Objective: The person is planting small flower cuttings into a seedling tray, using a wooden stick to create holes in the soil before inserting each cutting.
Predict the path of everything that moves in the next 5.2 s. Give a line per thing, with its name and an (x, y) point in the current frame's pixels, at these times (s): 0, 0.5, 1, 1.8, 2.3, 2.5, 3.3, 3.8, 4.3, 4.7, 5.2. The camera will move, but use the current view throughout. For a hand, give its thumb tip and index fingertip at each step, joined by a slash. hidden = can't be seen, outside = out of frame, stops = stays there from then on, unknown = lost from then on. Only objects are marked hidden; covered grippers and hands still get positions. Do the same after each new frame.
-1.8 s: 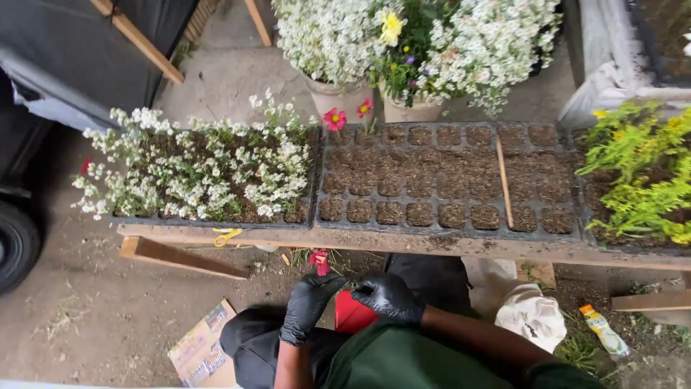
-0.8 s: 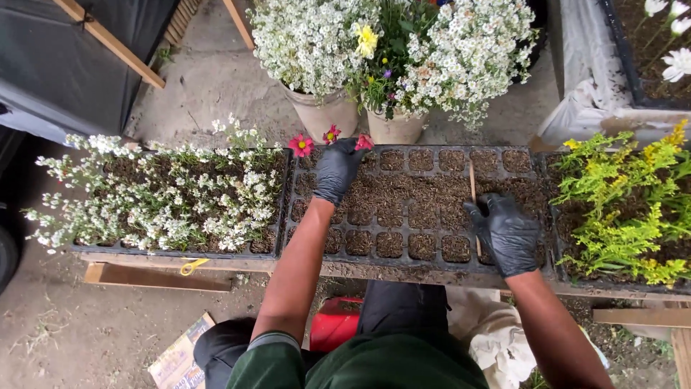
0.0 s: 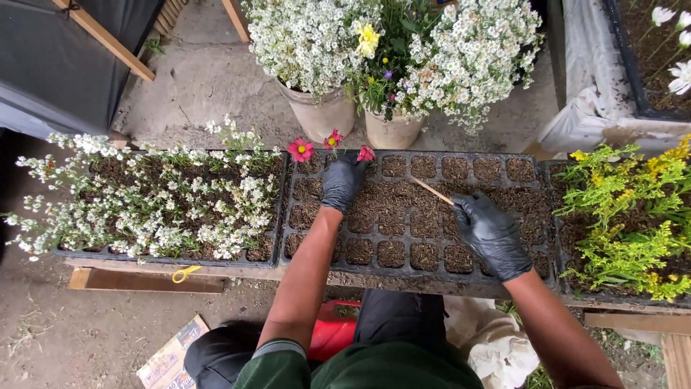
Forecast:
wooden stick: (441, 196) (414, 174) (408, 197) (399, 176) (409, 171) (408, 165) (403, 187) (405, 176) (406, 161) (408, 177) (406, 171)
left hand: (366, 163)/(362, 161) (359, 177)/(357, 171) (351, 196)/(351, 191) (356, 189)/(356, 181) (363, 175)/(360, 168) (364, 174)/(360, 167) (365, 207)/(366, 199) (362, 187)/(355, 169) (370, 173)/(361, 152) (373, 185)/(366, 174) (375, 185)/(360, 164)
right hand: (458, 213)/(455, 204) (434, 185)/(425, 179) (430, 204)/(421, 194) (422, 179)/(413, 176) (436, 179)/(425, 176) (431, 173)/(422, 168) (427, 182)/(414, 181) (434, 174)/(424, 172) (434, 171)/(424, 166) (435, 179)/(430, 176) (435, 179)/(428, 174)

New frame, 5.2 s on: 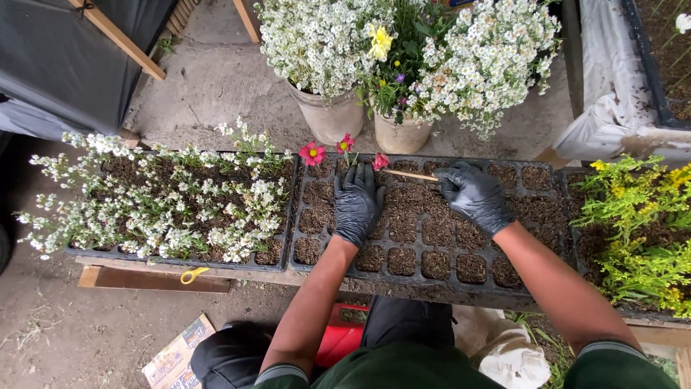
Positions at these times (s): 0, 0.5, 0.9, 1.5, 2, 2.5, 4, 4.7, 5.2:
wooden stick: (417, 176) (414, 165) (408, 164) (421, 166) (411, 165) (414, 162) (408, 164) (425, 174) (414, 162)
left hand: (385, 189)/(370, 169) (387, 197)/(373, 177) (390, 196)/(377, 177) (405, 196)/(386, 172) (405, 195)/(386, 175) (401, 197)/(380, 174) (402, 195)/(383, 173) (399, 197)/(381, 173) (401, 195)/(375, 171)
right hand: (447, 184)/(439, 180) (439, 174)/(428, 168) (426, 168)/(415, 161) (449, 175)/(439, 171) (424, 163)/(418, 161) (431, 164)/(428, 158) (427, 165)/(428, 167) (453, 180)/(447, 177) (437, 164)/(437, 166)

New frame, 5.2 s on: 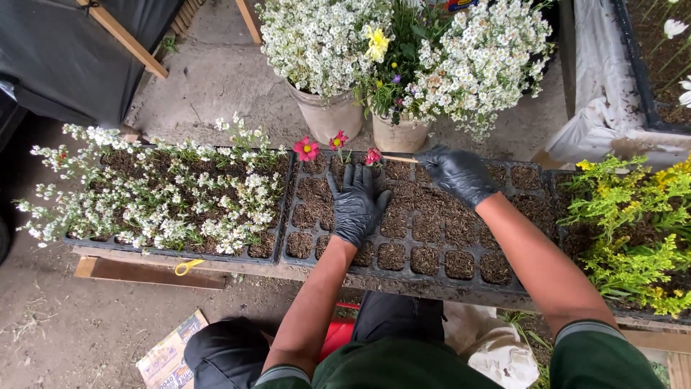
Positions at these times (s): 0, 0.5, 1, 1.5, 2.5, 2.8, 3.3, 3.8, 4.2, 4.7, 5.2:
wooden stick: (407, 160) (415, 162) (404, 202) (391, 189) (410, 161) (397, 156) (402, 164) (438, 191) (418, 200) (409, 203) (419, 204)
left hand: (392, 192)/(368, 167) (388, 214)/(367, 189) (365, 230)/(355, 214) (366, 227)/(357, 212) (389, 193)/(368, 171) (387, 193)/(367, 171) (387, 192)/(367, 173) (395, 224)/(379, 198) (392, 238)/(381, 213) (343, 267)/(335, 248) (281, 338)/(279, 318)
right hand: (429, 162)/(430, 165) (438, 170)/(431, 164) (418, 201)/(417, 198) (407, 188)/(405, 187) (433, 161)/(437, 166) (409, 159)/(406, 156) (423, 166)/(423, 166) (459, 203)/(455, 194) (438, 204)/(429, 195) (424, 201)/(422, 200) (437, 223)/(430, 216)

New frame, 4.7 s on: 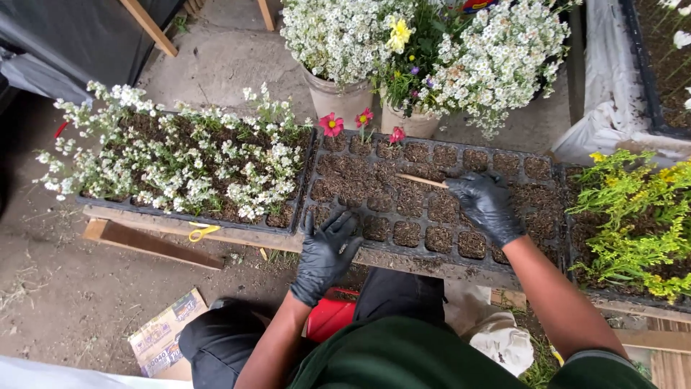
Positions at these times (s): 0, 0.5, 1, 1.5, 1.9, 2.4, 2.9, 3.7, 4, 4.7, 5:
wooden stick: (431, 183) (446, 183) (466, 199) stops
pink flower cutting with yellow center: hidden hidden hidden hidden hidden hidden hidden hidden (277, 266) (344, 220) (358, 195)
pink flower cutting: hidden hidden hidden hidden hidden hidden hidden hidden (259, 266) (314, 212) (342, 189)
left hand: (365, 238)/(358, 219) (295, 307)/(292, 289) (256, 297)/(252, 295) (224, 283)/(218, 289) (207, 278)/(191, 282) (210, 276)/(195, 280) (216, 275)/(201, 277) (220, 272)/(207, 278) (224, 270)/(214, 277) (263, 282)/(254, 284) (288, 283)/(280, 282)
right hand: (445, 182)/(443, 181) (455, 205)/(449, 197) (301, 288)/(298, 286) (289, 280)/(292, 279) (278, 277)/(286, 276) (251, 303)/(260, 302) (256, 302)/(265, 301) (307, 268)/(316, 269) (288, 278)/(292, 281) (359, 253)/(360, 245) (393, 229)/(395, 211)

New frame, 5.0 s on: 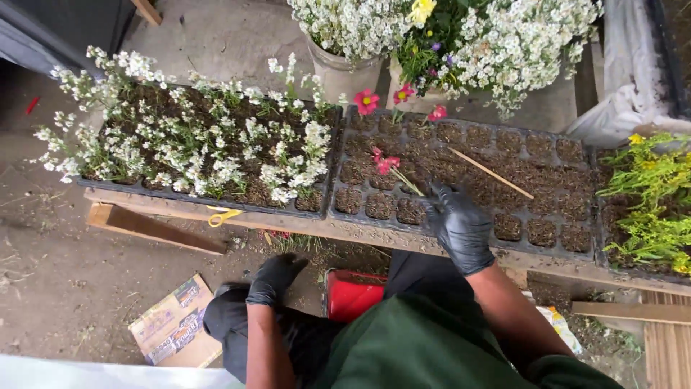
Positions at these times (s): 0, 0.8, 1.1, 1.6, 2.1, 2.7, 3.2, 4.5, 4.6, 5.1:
wooden stick: (491, 173) (491, 173) (491, 173) (491, 173) (477, 168) (504, 158) (532, 136) (473, 112) (465, 121) (464, 115)
pink flower cutting with yellow center: (390, 165) (400, 168) (402, 176) (402, 173) (411, 163) (431, 124) (448, 129) (442, 131) (438, 132) (434, 132)
pink flower cutting: (378, 158) (379, 159) (374, 178) (378, 172) (384, 170) stops
left hand: (307, 258)/(296, 258) (385, 261)/(382, 256) (383, 251)/(382, 243) (422, 208)/(417, 197) (435, 184)/(429, 176) (444, 146)/(438, 140) (454, 143)/(448, 143) (446, 144)/(437, 146) (444, 144)/(434, 145) (439, 147)/(430, 149)
right hand: (426, 200)/(429, 181) (427, 197)/(426, 193) (435, 193)/(434, 189) (428, 201)/(427, 196) (485, 182)/(490, 178) (529, 179)/(529, 166) (539, 147)/(539, 125) (477, 109)/(473, 106) (465, 123)/(465, 123) (465, 111)/(465, 119)

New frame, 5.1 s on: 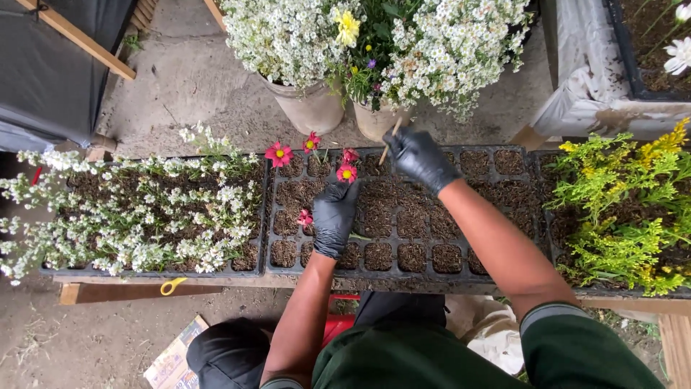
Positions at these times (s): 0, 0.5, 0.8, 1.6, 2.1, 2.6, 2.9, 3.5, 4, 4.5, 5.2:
wooden stick: (390, 142) (391, 163) (407, 165) (437, 167) (443, 175) (428, 195) (423, 202) (417, 187) (428, 178) (425, 190) (412, 184)
pink flower cutting with yellow center: (347, 174) (354, 171) (375, 167) (376, 157) (376, 155) (381, 158) stops
left hand: (362, 183)/(354, 186) (367, 179)/(359, 185) (380, 175)/(377, 180) (376, 170)/(374, 173) (377, 168)/(374, 170) (376, 179)/(370, 181) (364, 200)/(364, 194) (373, 201)/(373, 195) (384, 196)/(379, 185) (386, 199)/(377, 185) (390, 190)/(377, 171)
right hand: (383, 142)/(387, 148) (379, 167)/(394, 178) (411, 170)/(409, 168) (450, 180)/(448, 169) (462, 196)/(457, 176) (457, 195)/(448, 185) (442, 196)/(439, 192) (438, 181)/(434, 176) (456, 189)/(446, 179) (458, 208)/(445, 196) (428, 204)/(423, 190)

